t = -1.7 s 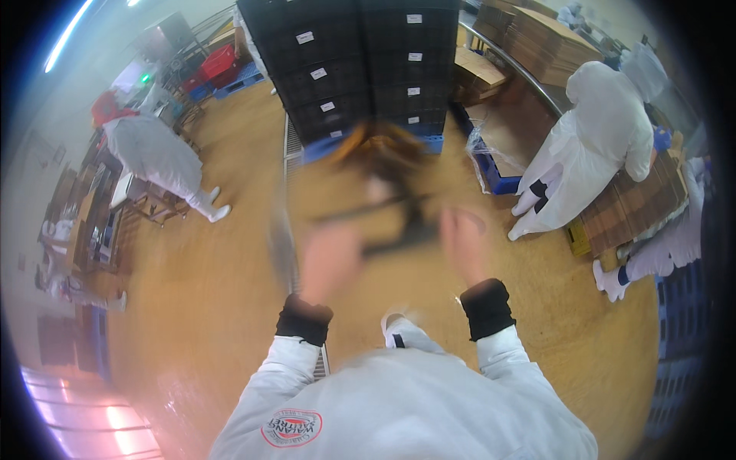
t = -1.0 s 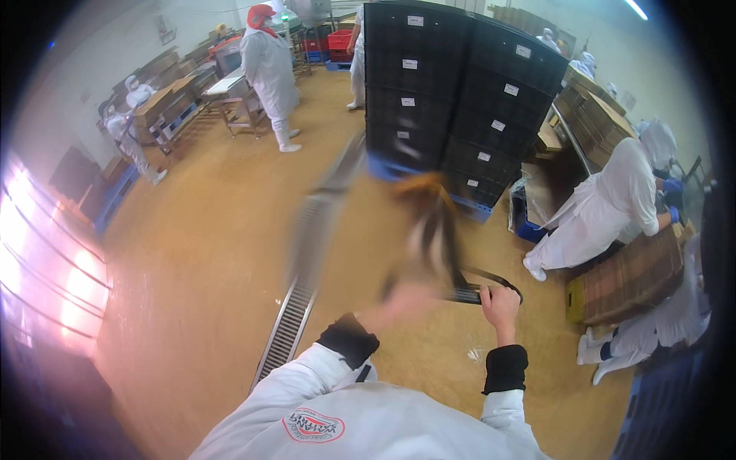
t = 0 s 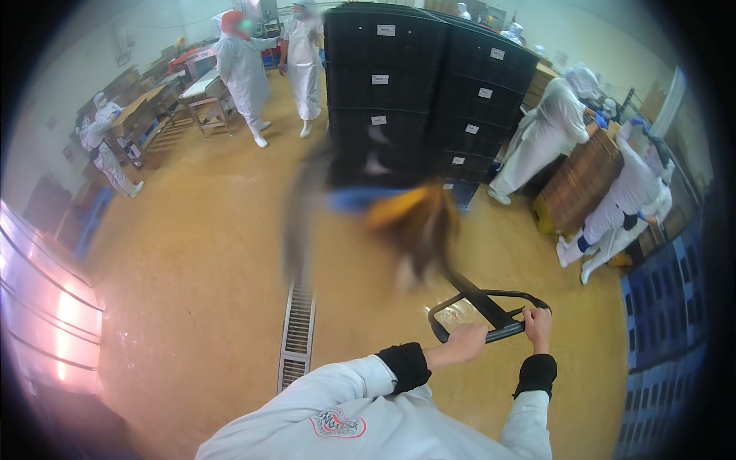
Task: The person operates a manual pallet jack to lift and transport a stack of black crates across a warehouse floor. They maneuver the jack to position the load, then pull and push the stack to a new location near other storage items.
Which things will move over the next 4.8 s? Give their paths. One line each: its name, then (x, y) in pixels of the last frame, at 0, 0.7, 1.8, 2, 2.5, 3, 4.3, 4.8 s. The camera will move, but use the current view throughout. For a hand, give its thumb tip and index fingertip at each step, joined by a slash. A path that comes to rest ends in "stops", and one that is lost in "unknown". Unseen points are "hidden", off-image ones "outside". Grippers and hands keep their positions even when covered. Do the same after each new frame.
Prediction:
yellow manual pallet jack with black handle: (414, 224) (399, 311) (254, 389) (224, 392) (95, 375) hidden hidden hidden
stack of black crates on a blue pallet: (420, 109) (418, 161) (276, 219) (255, 239) (80, 256) hidden hidden hidden
left hand: (477, 341)/(477, 339) (429, 456)/(434, 454) (193, 459)/outside (156, 444)/(162, 448) (70, 413)/(73, 417) unknown
right hand: (525, 311)/(529, 320) (502, 432)/(501, 441) outside outside unknown

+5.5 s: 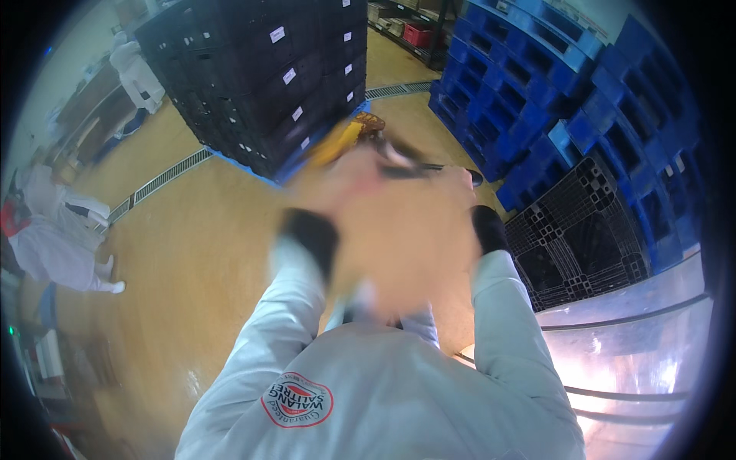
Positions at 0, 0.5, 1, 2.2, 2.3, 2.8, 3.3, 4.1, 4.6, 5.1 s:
yellow manual pallet jack with black handle: (362, 136) (364, 174) (368, 103) (283, 186) (294, 223) (305, 210) (332, 153) (239, 308) (305, 150) (287, 65)
left hand: (371, 197)/(368, 192) (373, 260)/(371, 254) (410, 235)/(403, 233) (321, 234)/(318, 227) (316, 303)/(316, 295) (292, 357)/(287, 354) (299, 337)/(287, 339) (282, 382)/(280, 377) (242, 239)/(232, 241) (290, 22)/(285, 23)
right hand: (426, 177)/(433, 182) (427, 236)/(436, 239) (472, 208)/(489, 212) (430, 228)/(439, 207) (417, 300)/(428, 281) (379, 366)/(385, 353) (390, 344)/(393, 335) (365, 393)/(371, 378) (382, 243)/(393, 237) (333, 38)/(341, 33)

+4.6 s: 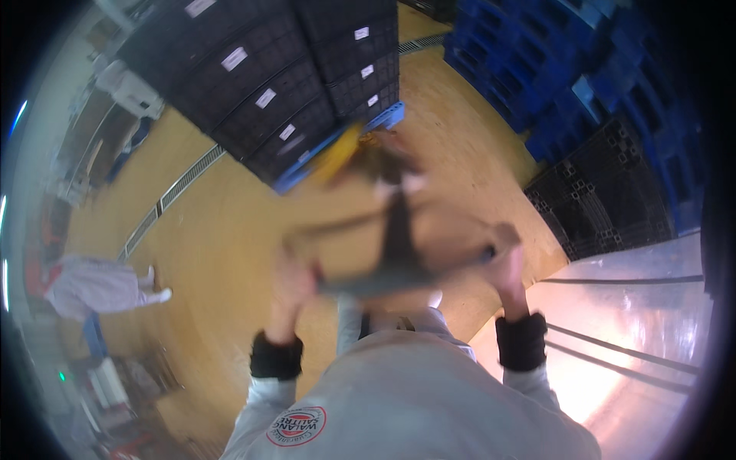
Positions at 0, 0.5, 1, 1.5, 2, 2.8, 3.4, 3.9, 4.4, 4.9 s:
yellow manual pallet jack with black handle: (370, 155) (312, 50) (355, 13) (379, 53) (419, 61) (425, 60) (438, 71) (421, 186) (440, 138) (496, 94)
left hand: (317, 251)/(307, 254) outside/(292, 2) outside outside outside outside (384, 125)/(359, 122) (461, 333)/(454, 332) (457, 312)/(451, 314) (446, 195)/(441, 197)
right hand: (461, 246)/(470, 240) (359, 15)/(367, 9) outside (435, 1)/outside (460, 1)/(463, 3) outside/(454, 2) (517, 101)/(516, 95) (524, 303)/(533, 289) (541, 270)/(541, 266) (541, 151)/(540, 149)

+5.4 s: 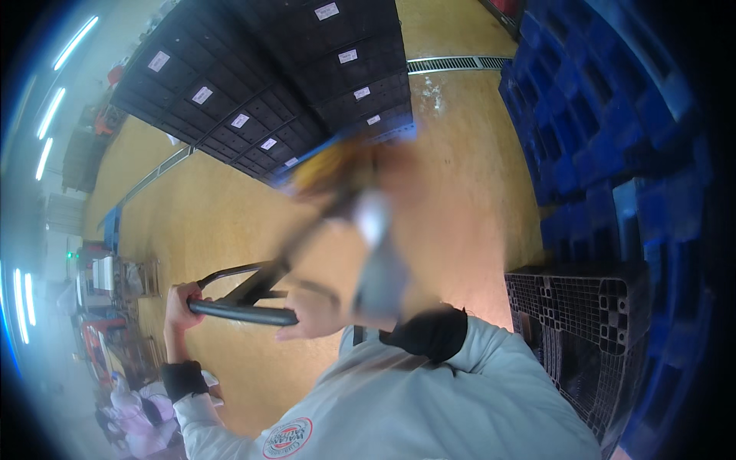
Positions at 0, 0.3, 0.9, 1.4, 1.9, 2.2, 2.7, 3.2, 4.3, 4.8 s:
yellow manual pallet jack with black handle: (343, 172) (356, 195) (294, 242) (185, 273) (223, 287) (204, 322) (209, 309) (281, 256) (200, 318) (224, 279)
left hand: (208, 303)/(196, 302) (291, 347)/(282, 348) (308, 400)/(306, 398) (179, 299)/(175, 296) (216, 375)/(215, 369) (201, 345)/(197, 335) (211, 361)/(211, 352) (253, 394)/(254, 391) (212, 367)/(210, 357) (235, 390)/(235, 385)
right hand: (288, 340)/(311, 322) (390, 347)/(405, 317) (395, 391)/(401, 380) (221, 338)/(227, 337) (270, 405)/(277, 403) (249, 376)/(257, 380) (267, 394)/(274, 392) (286, 412)/(292, 412) (253, 385)/(259, 382) (270, 414)/(284, 410)

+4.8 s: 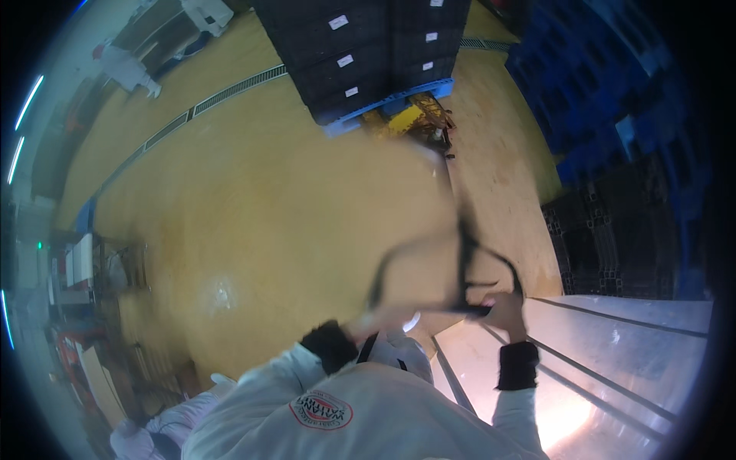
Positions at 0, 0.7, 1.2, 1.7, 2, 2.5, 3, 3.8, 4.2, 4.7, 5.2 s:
yellow manual pallet jack with black handle: (419, 122) (369, 254) (406, 156) (343, 104) (295, 130) (306, 116) (392, 42) (502, 57) (516, 56) (492, 12) (487, 13)
left hand: (413, 309)/(408, 303) (376, 311)/(376, 302) (369, 311)/(365, 303) (344, 269)/(356, 260) (299, 241)/(303, 236) (263, 241)/(264, 235) (318, 159)/(313, 156) (373, 5)/(360, 7) outside outside outside
right hand: (472, 323)/(488, 308) (428, 323)/(451, 309) (432, 323)/(441, 303) (426, 293)/(451, 285) (337, 276)/(367, 257) (307, 282)/(335, 284) (397, 200)/(415, 197) (499, 58)/(503, 68) (514, 57)/(512, 68) (520, 67)/(526, 68) (532, 80)/(539, 84)

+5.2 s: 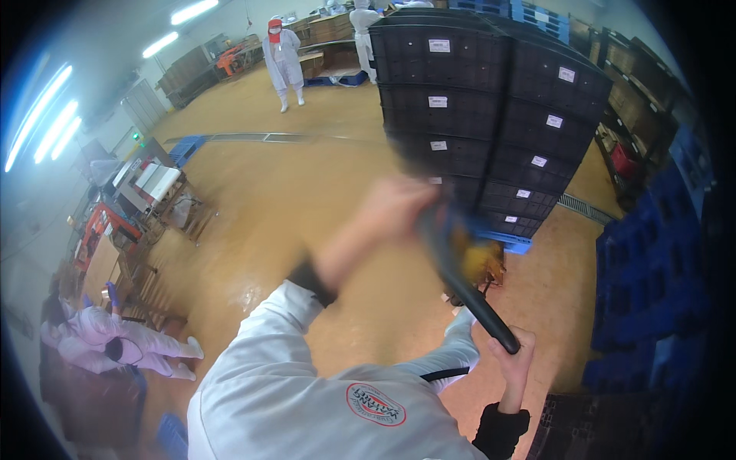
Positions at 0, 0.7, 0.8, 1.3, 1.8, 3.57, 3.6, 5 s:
yellow manual pallet jack with black handle: (477, 264) (499, 269) (503, 269) (524, 288) (509, 375) (302, 403) (297, 393) (213, 190)
left hand: (436, 224)/(412, 217) (382, 291)/(378, 275) (381, 297)/(378, 282) (385, 295)/(379, 279) (390, 359)/(383, 353) (179, 391)/(183, 385) (173, 374)/(178, 368) (218, 132)/(219, 132)
right hand: (485, 342)/(497, 345) (463, 375)/(483, 377) (461, 377)/(482, 379) (464, 377)/(481, 374) (447, 384)/(463, 379) outside outside (181, 199)/(171, 201)

